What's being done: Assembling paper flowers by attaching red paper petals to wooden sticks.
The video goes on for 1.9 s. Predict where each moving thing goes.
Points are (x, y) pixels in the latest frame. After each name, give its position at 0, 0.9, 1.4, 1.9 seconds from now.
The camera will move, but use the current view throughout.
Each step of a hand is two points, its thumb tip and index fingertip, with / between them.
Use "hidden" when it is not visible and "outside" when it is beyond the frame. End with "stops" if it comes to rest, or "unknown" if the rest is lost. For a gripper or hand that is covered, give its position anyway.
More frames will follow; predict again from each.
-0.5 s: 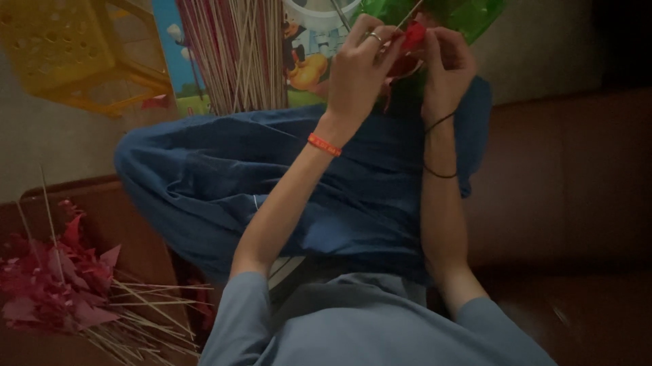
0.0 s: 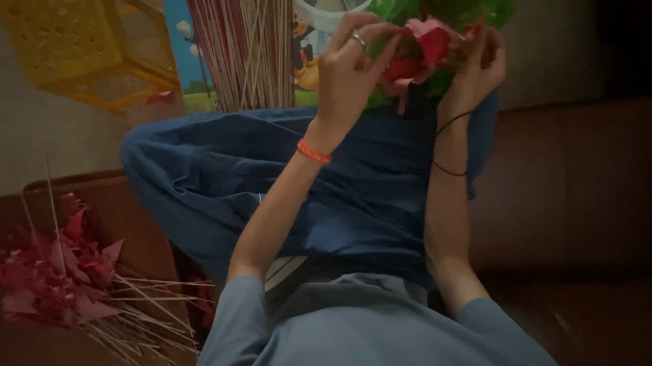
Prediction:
thin wooden stick: hidden hidden (380, 52) (349, 161)
red paper petal strip: (430, 39) (302, 49) (271, 53) (285, 77)
left hand: (393, 41)/(392, 27) (332, 94)/(328, 83) (320, 100)/(316, 90) (282, 86)/(282, 78)
right hand: (482, 34)/(477, 24) (392, 79)/(395, 43) (398, 51)/(400, 19) (364, 100)/(364, 82)

